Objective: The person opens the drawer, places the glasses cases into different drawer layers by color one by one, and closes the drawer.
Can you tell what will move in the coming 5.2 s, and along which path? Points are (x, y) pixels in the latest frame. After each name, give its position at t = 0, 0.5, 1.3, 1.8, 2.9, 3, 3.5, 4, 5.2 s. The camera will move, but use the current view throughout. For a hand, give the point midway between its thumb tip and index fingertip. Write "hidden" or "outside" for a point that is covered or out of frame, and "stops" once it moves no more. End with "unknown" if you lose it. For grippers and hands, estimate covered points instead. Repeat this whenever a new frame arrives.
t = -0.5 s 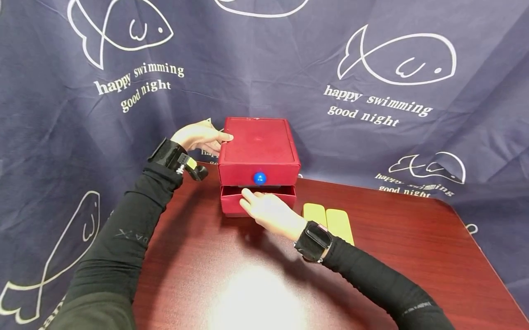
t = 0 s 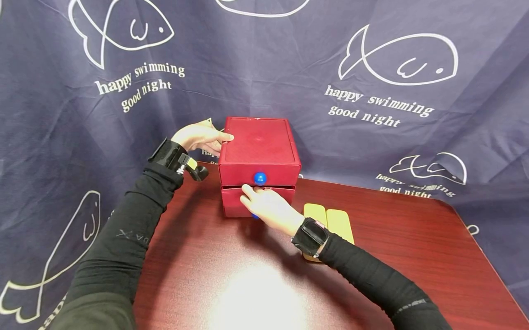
red drawer with blue knob: (256, 214) (256, 214) (256, 214) (256, 214) (256, 214) (256, 214) (256, 211) (257, 211) (255, 226)
right hand: (247, 202) (247, 199) (248, 200) (250, 208) (247, 219) (247, 218) (243, 214) (242, 216) (240, 247)

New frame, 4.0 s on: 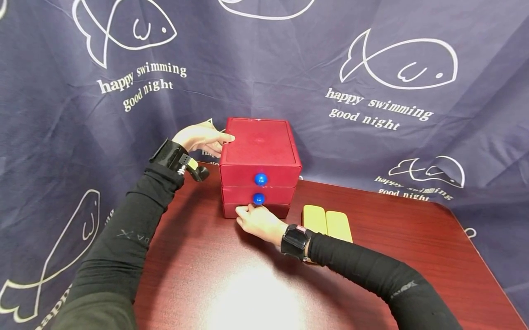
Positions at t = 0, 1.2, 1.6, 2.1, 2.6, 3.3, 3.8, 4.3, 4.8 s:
red drawer with blue knob: (257, 212) (256, 226) (256, 232) (258, 237) (259, 242) stops
right hand: (242, 217) (240, 248) (240, 260) (244, 273) (246, 285) (246, 288) (252, 292) (301, 242) (336, 232)

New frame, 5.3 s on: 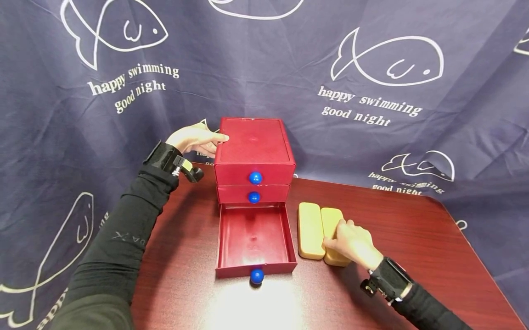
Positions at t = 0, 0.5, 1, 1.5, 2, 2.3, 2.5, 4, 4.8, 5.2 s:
yellow glasses case: (336, 237) (340, 233) (342, 233) (349, 230) (352, 228) (349, 219) (348, 210) (276, 222) (269, 225) (262, 226)
right hand: (332, 239) (340, 238) (334, 236) (343, 233) (345, 230) (345, 220) (342, 210) (270, 230) (259, 235) (252, 236)

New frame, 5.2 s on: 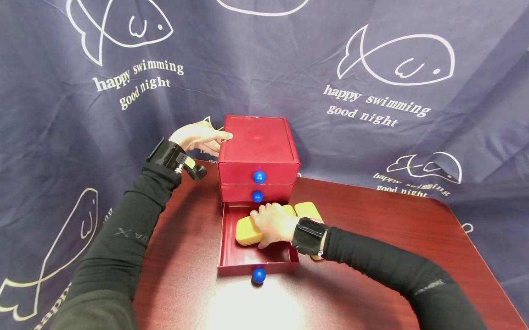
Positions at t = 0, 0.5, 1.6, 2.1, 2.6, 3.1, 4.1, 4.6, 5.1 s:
yellow glasses case: (265, 225) (258, 226) (254, 225) (255, 228) stops
right hand: (255, 235) (247, 237) (241, 235) (245, 236) (248, 237) (247, 237) (265, 232) (281, 223) (299, 219)

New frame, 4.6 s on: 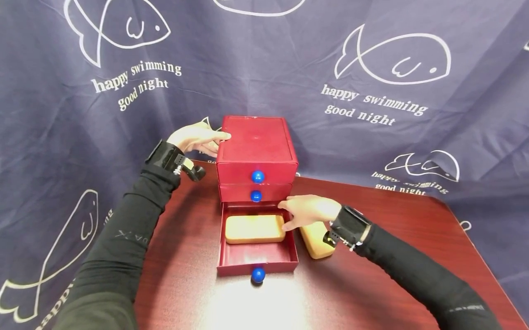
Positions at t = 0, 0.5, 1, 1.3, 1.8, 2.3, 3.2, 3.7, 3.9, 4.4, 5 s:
yellow glasses case: (313, 231) (313, 231) (313, 231) (313, 229) (314, 230) (314, 231) (317, 233) (321, 231) (325, 224) (321, 207) (308, 219)
right hand: (280, 222) (298, 218) (307, 219) (307, 223) (307, 225) (309, 230) (311, 228) (319, 229) (321, 224) (318, 209) (304, 223)

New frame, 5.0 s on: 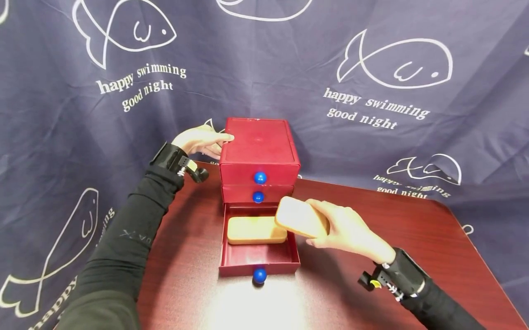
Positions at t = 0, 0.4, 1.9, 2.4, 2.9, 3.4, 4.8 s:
yellow glasses case: (309, 221) (302, 234) (290, 241) (287, 242) (277, 243) (272, 243) (255, 245)
right hand: (306, 224) (297, 237) (287, 248) (284, 249) (275, 251) (271, 251) (253, 252)

